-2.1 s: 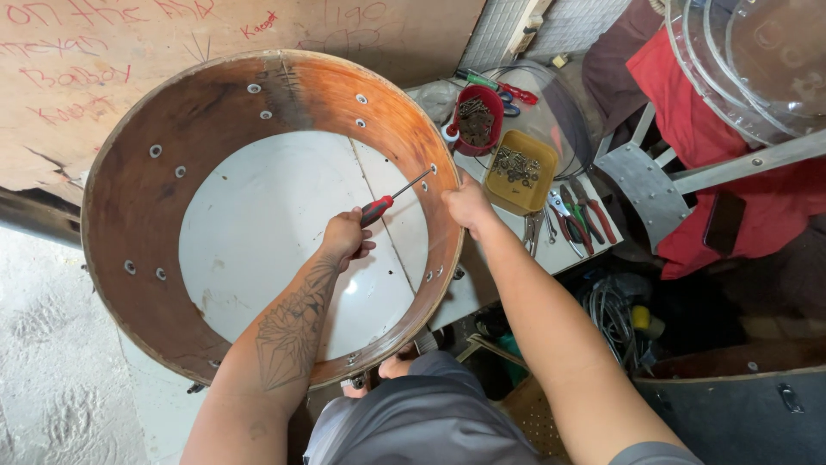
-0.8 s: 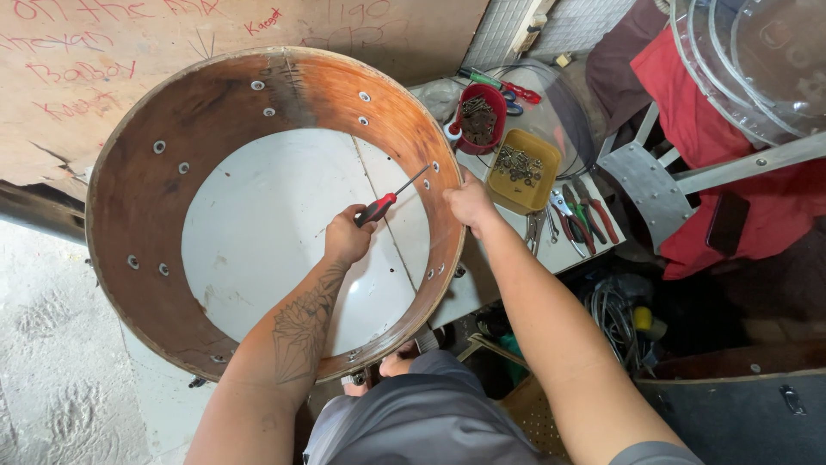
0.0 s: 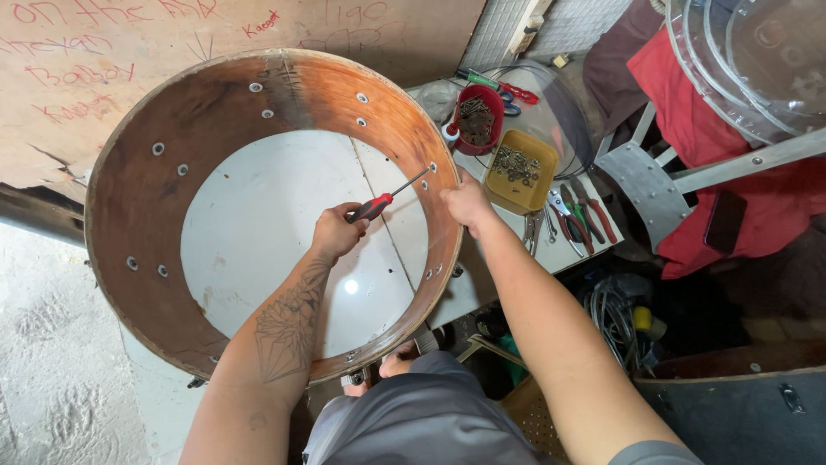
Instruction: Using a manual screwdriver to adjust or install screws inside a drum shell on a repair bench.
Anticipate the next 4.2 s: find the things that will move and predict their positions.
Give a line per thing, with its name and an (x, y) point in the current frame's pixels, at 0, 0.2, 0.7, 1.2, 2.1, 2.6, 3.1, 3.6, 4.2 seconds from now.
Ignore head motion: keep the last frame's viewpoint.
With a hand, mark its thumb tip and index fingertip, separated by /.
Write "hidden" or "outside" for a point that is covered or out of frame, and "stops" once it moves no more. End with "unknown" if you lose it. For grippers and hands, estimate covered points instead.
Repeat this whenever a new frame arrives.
red and black screwdriver: (383, 200) (384, 200) (375, 186) (377, 183) (382, 187) (383, 189) (370, 183) (328, 177) (368, 187)
left hand: (366, 225)/(361, 211) (366, 226)/(361, 209) (340, 188)/(341, 190) (344, 179)/(346, 187) (350, 183)/(355, 195) (353, 187)/(356, 193) (341, 179)/(340, 187) (298, 178)/(300, 187) (334, 182)/(337, 188)
right hand: (436, 200)/(437, 171) (436, 199)/(436, 172) (434, 199)/(436, 172) (436, 196)/(439, 171) (441, 201)/(440, 170) (440, 201)/(439, 173) (482, 200)/(489, 196) (409, 306)/(422, 289) (440, 218)/(448, 185)

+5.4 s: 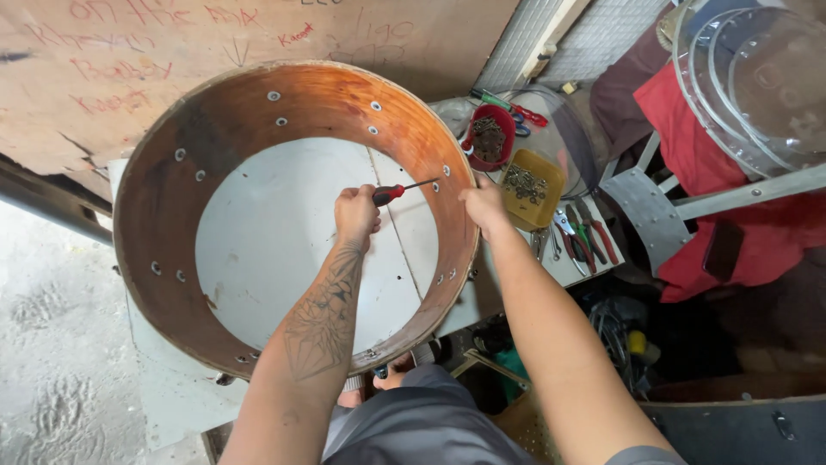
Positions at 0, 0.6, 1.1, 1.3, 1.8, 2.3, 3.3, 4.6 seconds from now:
right hand: (455, 199)/(462, 173) (459, 207)/(463, 174) (457, 197)/(466, 168) (460, 172)/(467, 146) (457, 162)/(453, 151) (457, 161)/(454, 152) (458, 197)/(464, 178) (459, 195)/(466, 180)

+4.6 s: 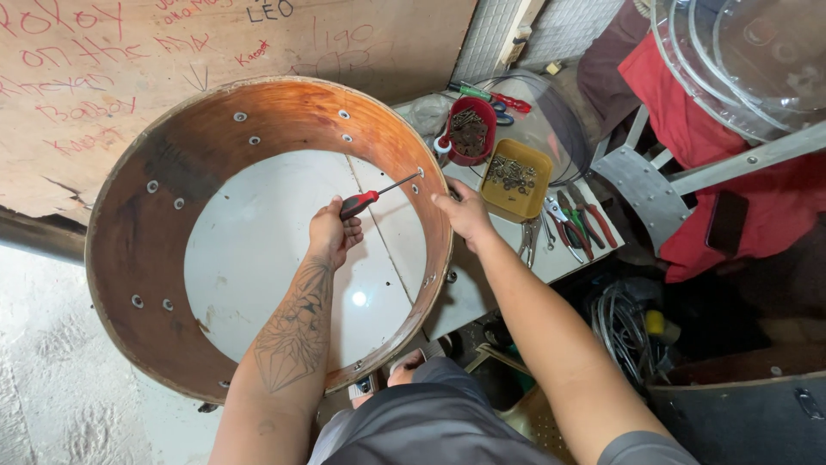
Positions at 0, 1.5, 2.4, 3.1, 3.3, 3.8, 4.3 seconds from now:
red and black screwdriver: (369, 198) (366, 200) (371, 209) stops
left hand: (336, 198)/(345, 208) (330, 198)/(343, 210) (326, 208)/(355, 231) (342, 211)/(351, 219) (345, 213)/(350, 217) (367, 233)/(357, 216) (342, 208)/(356, 224)
right hand: (427, 197)/(436, 181) (427, 215)/(435, 178) stops

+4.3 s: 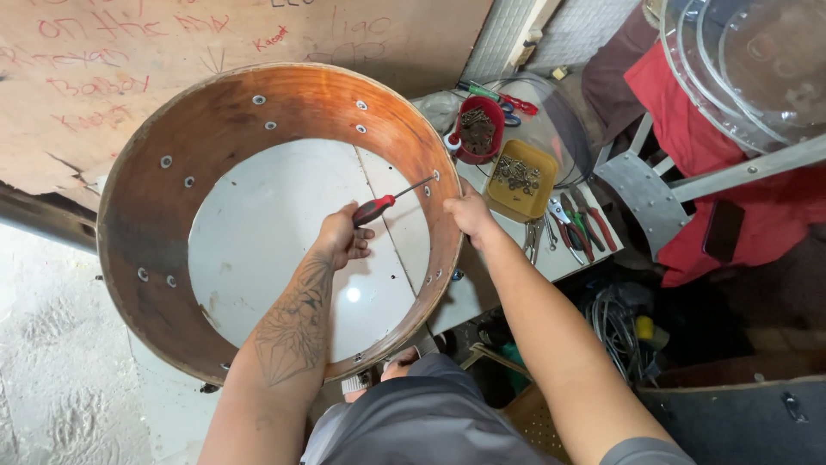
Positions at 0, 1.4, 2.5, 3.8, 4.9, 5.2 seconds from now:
red and black screwdriver: (385, 201) (380, 197) (378, 195) (382, 200) (360, 189) (377, 196)
left hand: (352, 201)/(365, 217) (348, 196)/(359, 209) (346, 194)/(356, 203) (365, 207)/(357, 201) (343, 194)/(333, 195) (348, 197)/(345, 193)
right hand: (441, 215)/(442, 180) (429, 180)/(440, 152) (432, 179)/(447, 169) (440, 195)/(441, 180) (423, 284)/(432, 267) (449, 221)/(455, 198)

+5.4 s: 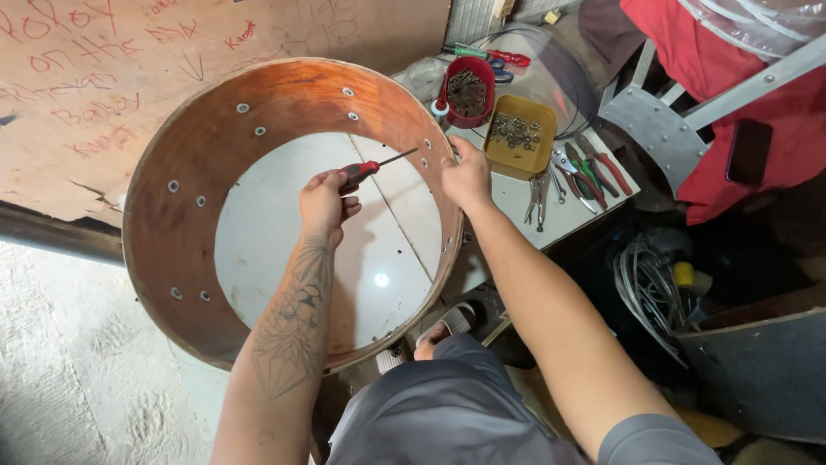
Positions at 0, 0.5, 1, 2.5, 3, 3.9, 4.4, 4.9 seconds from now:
red and black screwdriver: (369, 168) (379, 173) (378, 169) (384, 182) (389, 188) (388, 185) (385, 181) (381, 177)
left hand: (341, 177)/(342, 176) (354, 181)/(353, 180) (350, 181)/(352, 179) (347, 190)/(373, 214) (375, 200)/(374, 209) (367, 197)/(367, 198) (364, 193)/(363, 191) (344, 188)/(361, 198)
right hand: (445, 159)/(449, 140) (442, 159)/(445, 142) (444, 159)/(446, 142) (445, 160)/(448, 145) (439, 175)/(439, 152) stops

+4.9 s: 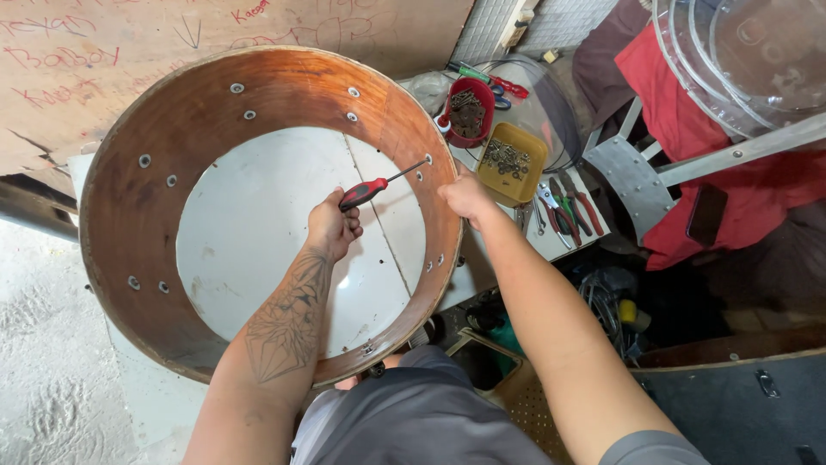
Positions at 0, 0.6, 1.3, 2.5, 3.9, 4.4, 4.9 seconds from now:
red and black screwdriver: (377, 185) (379, 187) (378, 186) (342, 179) (364, 165) stops
wooden drum shell: (271, 218) (270, 218) (271, 221) (278, 226) (264, 192) stops
left hand: (337, 190)/(353, 203) (338, 190)/(354, 214) (342, 186)/(353, 209) (321, 178)/(319, 189) (333, 169)/(335, 178) stops
right hand: (436, 199)/(436, 166) (437, 200)/(437, 167) (439, 205)/(437, 167) (463, 212)/(461, 209) (434, 181)/(437, 160) (430, 185)/(436, 166) (429, 185)/(436, 167)

